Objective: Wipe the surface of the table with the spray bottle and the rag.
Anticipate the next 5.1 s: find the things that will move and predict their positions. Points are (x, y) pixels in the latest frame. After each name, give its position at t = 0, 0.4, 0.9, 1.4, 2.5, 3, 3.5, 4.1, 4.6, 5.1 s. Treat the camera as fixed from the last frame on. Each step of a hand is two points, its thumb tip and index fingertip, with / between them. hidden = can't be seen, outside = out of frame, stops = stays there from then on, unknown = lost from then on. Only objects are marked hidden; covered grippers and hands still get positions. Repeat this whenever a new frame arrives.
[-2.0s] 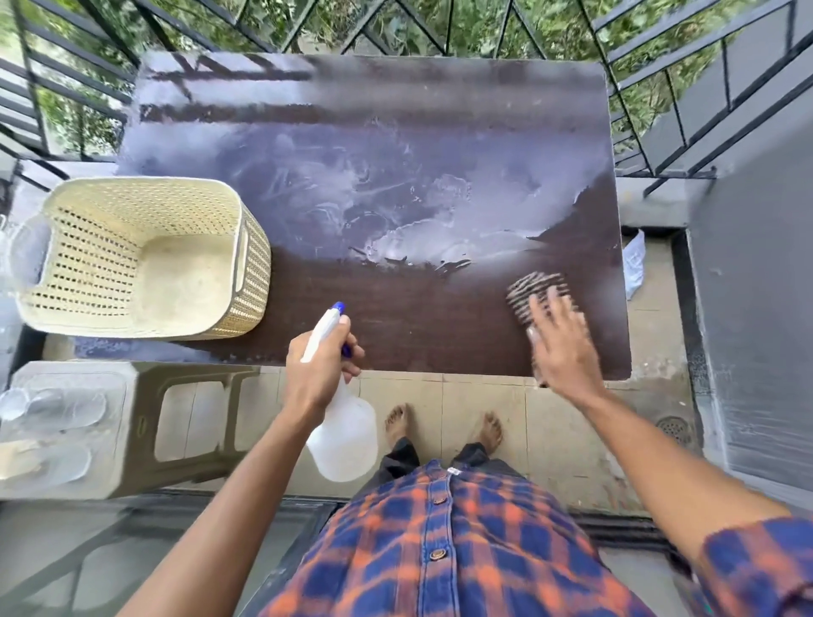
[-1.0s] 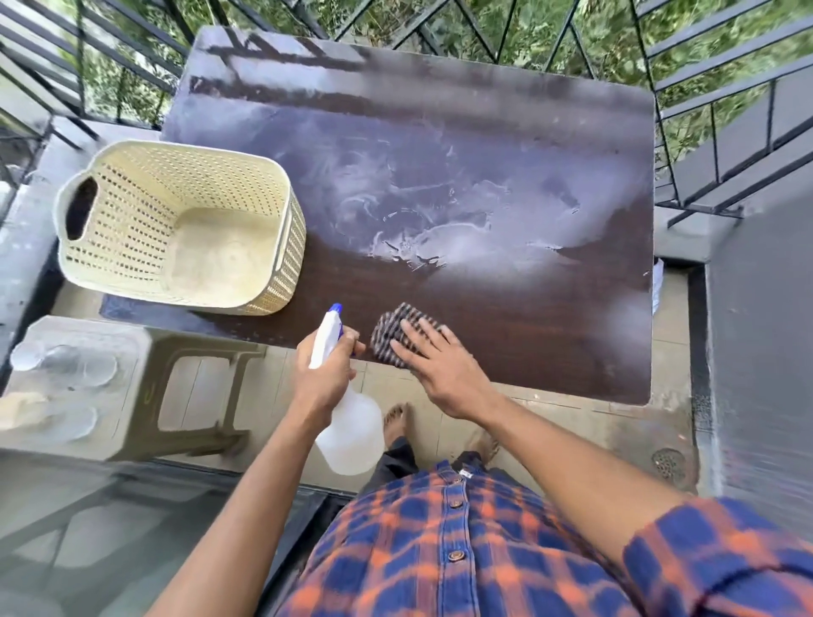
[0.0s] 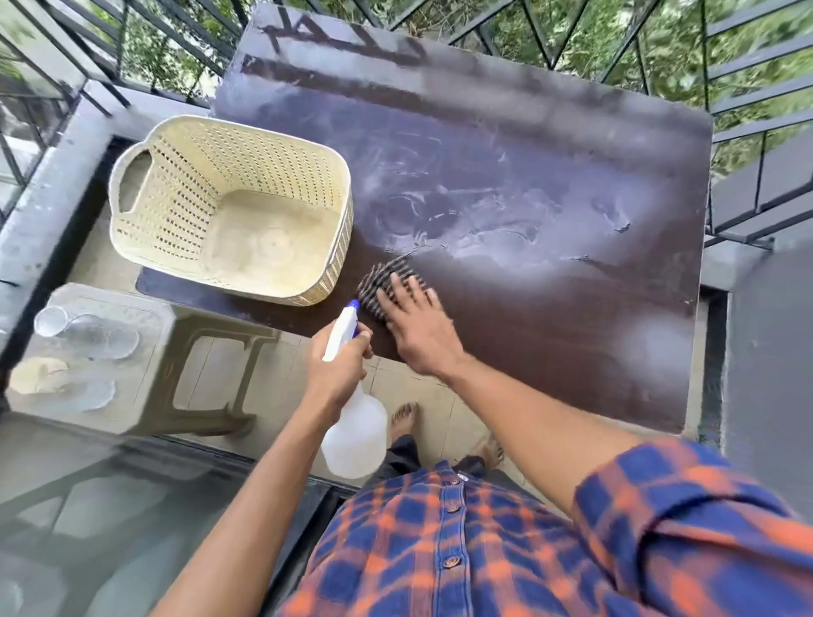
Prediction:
white spray bottle with blue nozzle: (352, 402) (364, 380) (389, 339) (403, 301) (429, 278) (456, 272) (484, 263) (483, 247) (490, 248) (536, 252)
dark checkered rag: (391, 290) (470, 264) (436, 239) (433, 232) (465, 251) (481, 198) (550, 161) (636, 195) (683, 263) (672, 291)
left hand: (363, 335)/(369, 337) (381, 315)/(387, 319) (398, 274)/(406, 274) (407, 239)/(416, 237) (439, 221)/(447, 220) (468, 217)/(477, 216) (502, 211)/(509, 210) (506, 201)/(515, 198) (521, 204)/(529, 206) (568, 210)/(575, 212)
right hand: (394, 321)/(385, 288) (466, 292)/(464, 261) (446, 269)/(432, 245) (448, 260)/(431, 238) (478, 279)/(459, 261) (480, 228)/(468, 203) (535, 183)/(529, 159) (607, 209)/(622, 187) (662, 276)/(678, 255) (649, 314)/(662, 290)

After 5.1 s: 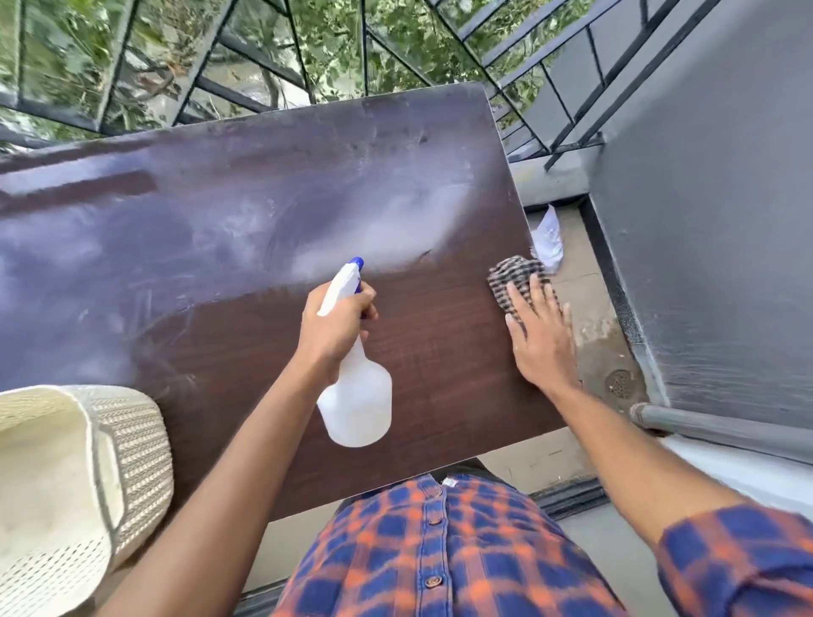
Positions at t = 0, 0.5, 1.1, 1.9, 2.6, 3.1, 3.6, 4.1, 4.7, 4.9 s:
white spray bottle with blue nozzle: (353, 366) (389, 343) (411, 353) (377, 382) (375, 366) (362, 327) (309, 326) (237, 353) (209, 363) (195, 364)
dark checkered rag: (520, 288) (494, 176) (445, 258) (384, 277) (417, 197) (477, 145) (427, 180) (274, 295) (256, 282) (253, 178)
left hand: (366, 300)/(372, 302) (393, 278)/(400, 279) (408, 285)/(419, 285) (368, 312)/(377, 311) (372, 299)/(378, 300) (359, 263)/(363, 260) (303, 262)/(306, 257) (224, 289)/(225, 286) (184, 298)/(182, 296) (171, 295)/(167, 295)
right hand: (511, 319)/(511, 288) (483, 202)/(483, 173) (447, 241)/(429, 241) (381, 296)/(377, 254) (408, 218)/(424, 180) (466, 155)/(488, 133) (425, 198)/(434, 163) (288, 319)/(268, 283) (275, 299)/(252, 265) (260, 197)/(261, 159)

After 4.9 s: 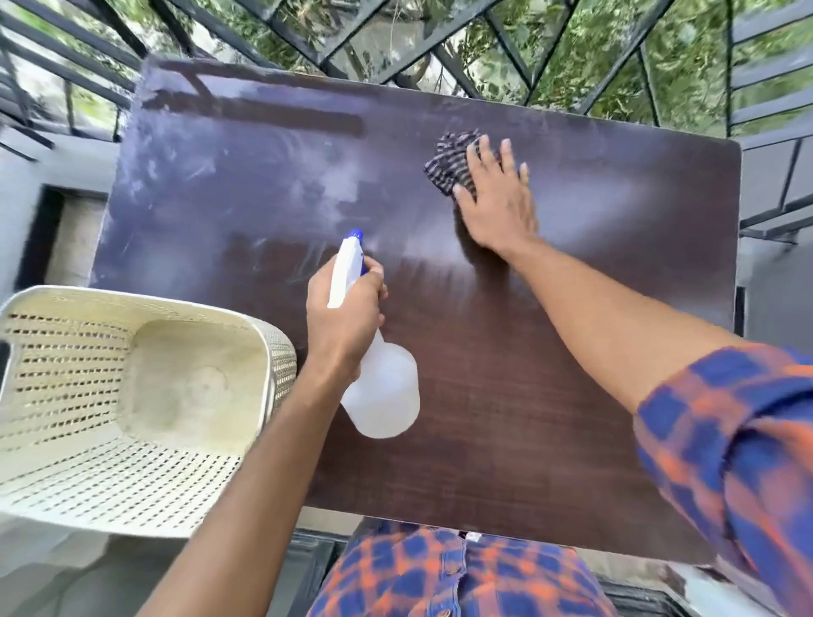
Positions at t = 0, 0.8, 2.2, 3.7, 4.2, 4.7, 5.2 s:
white spray bottle with blue nozzle: (373, 350) (380, 254) (493, 267) (450, 397) (387, 473) (489, 550) (447, 616)
dark checkered rag: (460, 167) (418, 107) (447, 162) (695, 368) (412, 385) (680, 427) (658, 498)
left hand: (374, 270)/(378, 272) (384, 184)/(388, 178) (519, 195)/(522, 196) (480, 324)/(484, 330) (419, 392)/(424, 399) (524, 471)/(535, 484) (476, 528)/(484, 542)
right hand: (459, 189)/(474, 150) (423, 132)/(429, 92) (450, 222)/(456, 165) (669, 383)/(708, 375) (411, 419)/(416, 370) (672, 456)/(697, 429) (627, 519)/(667, 508)

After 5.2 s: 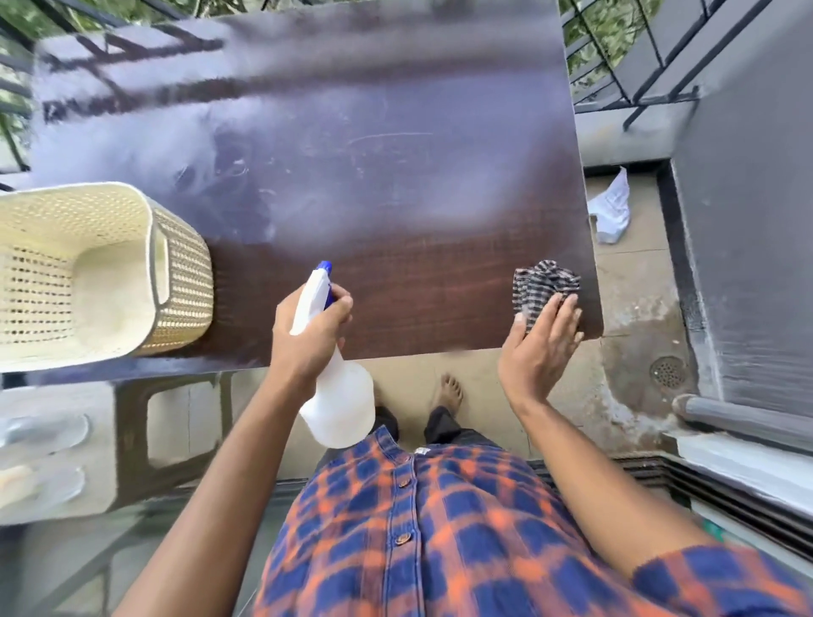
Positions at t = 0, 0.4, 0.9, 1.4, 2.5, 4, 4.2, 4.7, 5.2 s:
white spray bottle with blue nozzle: (333, 370) (242, 416) (204, 435) (181, 307) (170, 131) (64, 459) (64, 461) (65, 459) (73, 447)
dark checkered rag: (545, 294) (360, 292) (291, 352) (311, 237) (241, 31) (236, 361) (240, 380) (255, 336) (265, 367)
left hand: (347, 303)/(350, 307) (258, 349)/(259, 352) (223, 363)/(220, 366) (191, 228)/(197, 224) (164, 76)/(159, 69) (67, 393)/(81, 382) (58, 395)/(77, 384) (72, 383)/(68, 379) (82, 372)/(80, 365)
right hand: (523, 318)/(557, 302) (358, 324)/(380, 287) (312, 366)/(269, 356) (295, 259)/(258, 233) (259, 53)/(245, 22) (271, 364)/(238, 358) (276, 375)/(242, 370) (292, 329)/(262, 312) (302, 365)/(267, 356)

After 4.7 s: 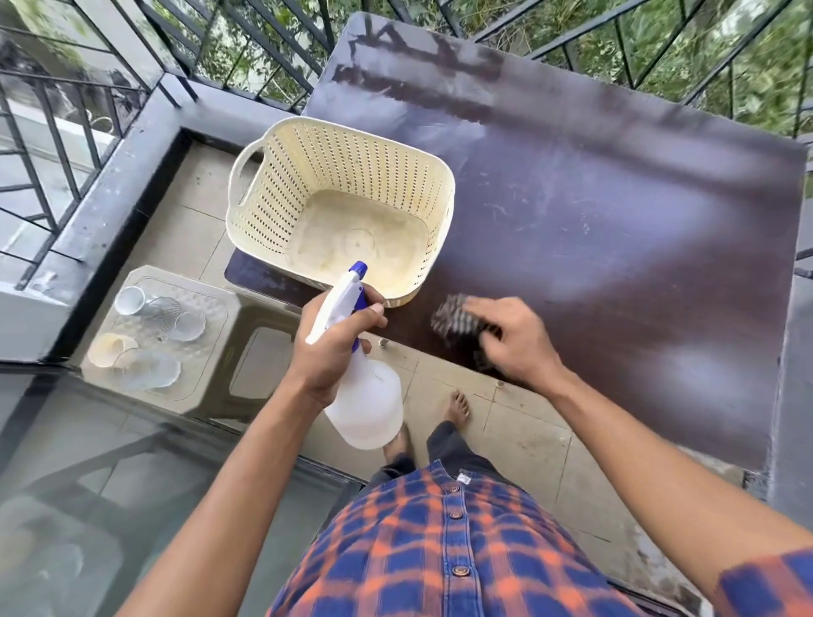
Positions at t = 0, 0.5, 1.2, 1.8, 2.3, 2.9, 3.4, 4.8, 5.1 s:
white spray bottle with blue nozzle: (360, 369) (389, 364) (449, 321) (494, 273) (350, 164) (285, 176) (288, 188) (656, 316) (686, 327)
dark checkered rag: (462, 327) (455, 357) (556, 269) (512, 332) (512, 233) (380, 235) (358, 224) (726, 359) (744, 369)
cream perforated plastic basket: (344, 211) (344, 211) (344, 211) (344, 211) (344, 211) (344, 211) (344, 211) (703, 344) (716, 354)
left hand: (381, 307)/(384, 302) (414, 304)/(416, 298) (474, 263)/(480, 256) (504, 210)/(510, 198) (353, 86)/(353, 71) (325, 159)/(312, 129) (273, 189)/(280, 106) (597, 312)/(595, 316) (638, 328)/(627, 328)
right hand: (492, 336)/(468, 308) (483, 370)/(454, 347) (577, 292)/(568, 262) (520, 342)/(483, 325) (507, 211)/(488, 197) (370, 229)/(388, 224) (379, 184)/(386, 174) outside outside

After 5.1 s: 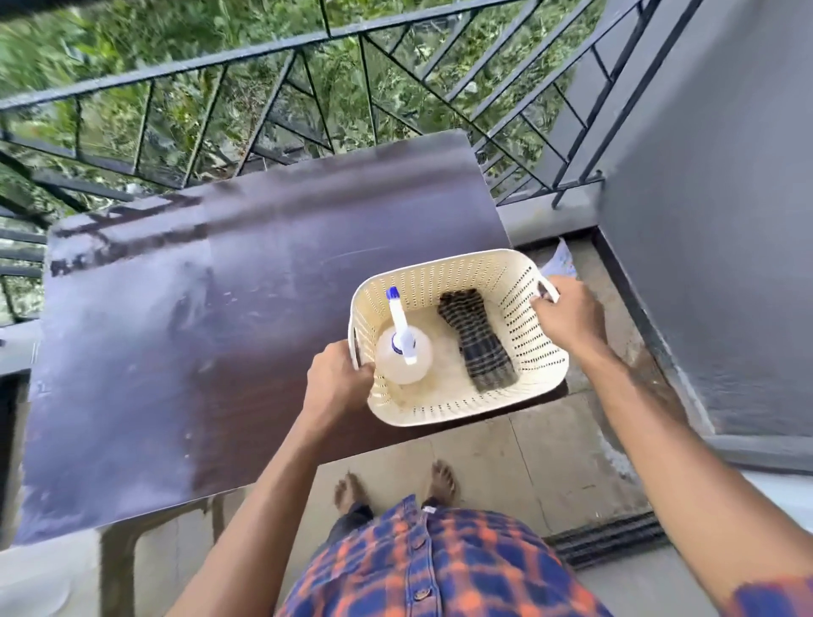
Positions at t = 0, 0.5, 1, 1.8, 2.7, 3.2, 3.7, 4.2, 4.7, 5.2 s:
white spray bottle with blue nozzle: (401, 343) (403, 344) (433, 336) (287, 309) outside outside outside outside (50, 603) (40, 561)
dark checkered rag: (476, 340) (473, 341) (475, 339) (433, 296) (231, 444) (219, 466) (175, 497) (167, 486) (183, 463) (190, 449)
left hand: (368, 367)/(368, 369) (392, 360)/(379, 307) (468, 324)/(438, 298) (225, 214)/(275, 222) (98, 500)/(106, 543) (70, 529)/(85, 573) outside/(30, 586) outside/(14, 572) (57, 485)/(84, 523) (33, 454)/(63, 492)
right hand: (538, 303)/(545, 310) (454, 337)/(460, 310) (466, 329)/(467, 313) (439, 288)/(427, 258) (230, 432)/(233, 406) (218, 452)/(219, 426) (176, 486)/(173, 460) (165, 476)/(168, 448) (187, 451)/(190, 425) (194, 436)/(199, 409)

